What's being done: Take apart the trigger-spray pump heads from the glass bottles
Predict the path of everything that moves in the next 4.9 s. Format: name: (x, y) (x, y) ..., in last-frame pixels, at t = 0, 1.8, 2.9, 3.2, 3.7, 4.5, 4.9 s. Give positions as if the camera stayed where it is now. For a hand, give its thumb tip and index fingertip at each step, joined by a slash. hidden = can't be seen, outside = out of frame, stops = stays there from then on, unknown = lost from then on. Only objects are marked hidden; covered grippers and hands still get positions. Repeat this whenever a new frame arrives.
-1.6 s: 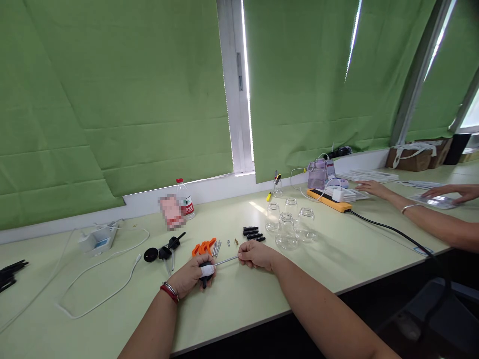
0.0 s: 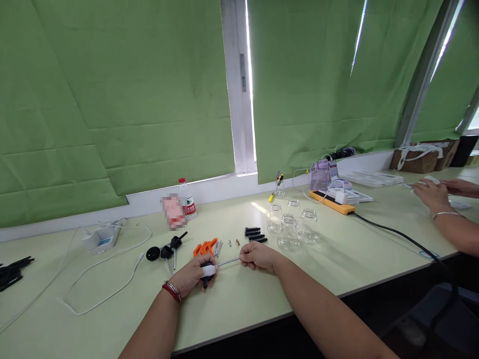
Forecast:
black spray pump head with metal tube: (210, 268) (182, 256) stops
black spray pump head with metal tube: (167, 252) hidden (197, 250) (201, 255) (210, 265) stops
right hand: (240, 258)/(244, 264) (237, 252)/(245, 263) (242, 249)/(236, 245) (243, 253)/(237, 248) (246, 253)/(243, 256) (245, 251)/(245, 253) (243, 249)/(244, 246)

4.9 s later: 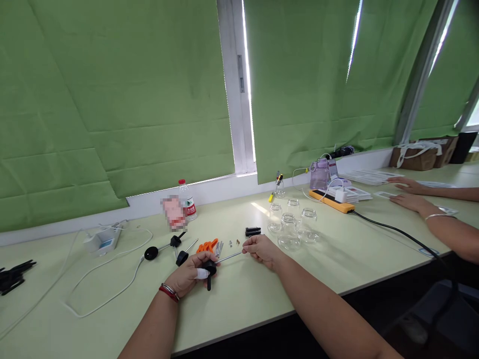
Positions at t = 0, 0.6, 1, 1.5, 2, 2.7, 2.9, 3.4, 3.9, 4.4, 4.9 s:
right hand: (244, 249)/(245, 246) (241, 250)/(244, 249) (240, 249)/(245, 250) (240, 247)/(246, 251) (239, 246)/(246, 255) stops

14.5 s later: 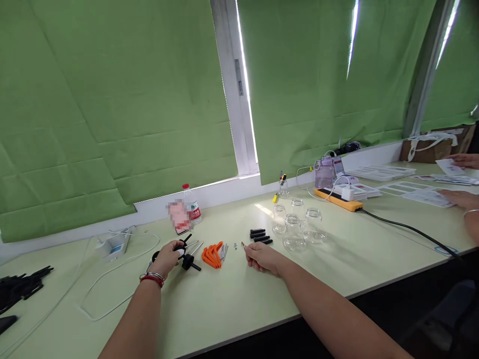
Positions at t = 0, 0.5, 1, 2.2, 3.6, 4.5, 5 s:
black spray pump head with metal tube: (183, 242) (183, 242) (183, 243) (177, 233) (220, 259) (217, 272) (217, 274)
left hand: (183, 253)/(186, 245) (186, 248)/(187, 245) (182, 251)/(182, 253) (178, 250)/(178, 252) (225, 268)/(229, 250) (217, 282)/(231, 269) (222, 279)/(230, 265)
right hand: (243, 246)/(249, 260) (243, 246)/(250, 260) (243, 247)/(250, 260) (242, 249)/(250, 261) (245, 252)/(249, 254) (249, 250)/(241, 244) (250, 252)/(245, 251)

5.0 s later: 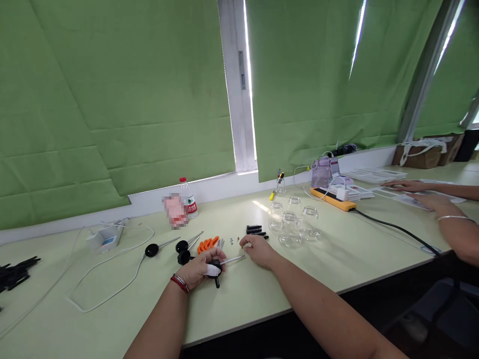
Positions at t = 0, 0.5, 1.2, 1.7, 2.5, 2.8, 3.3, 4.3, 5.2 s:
left hand: (218, 272)/(226, 259) (218, 270)/(222, 261) (218, 268)/(222, 259) (220, 265)/(222, 257) stops

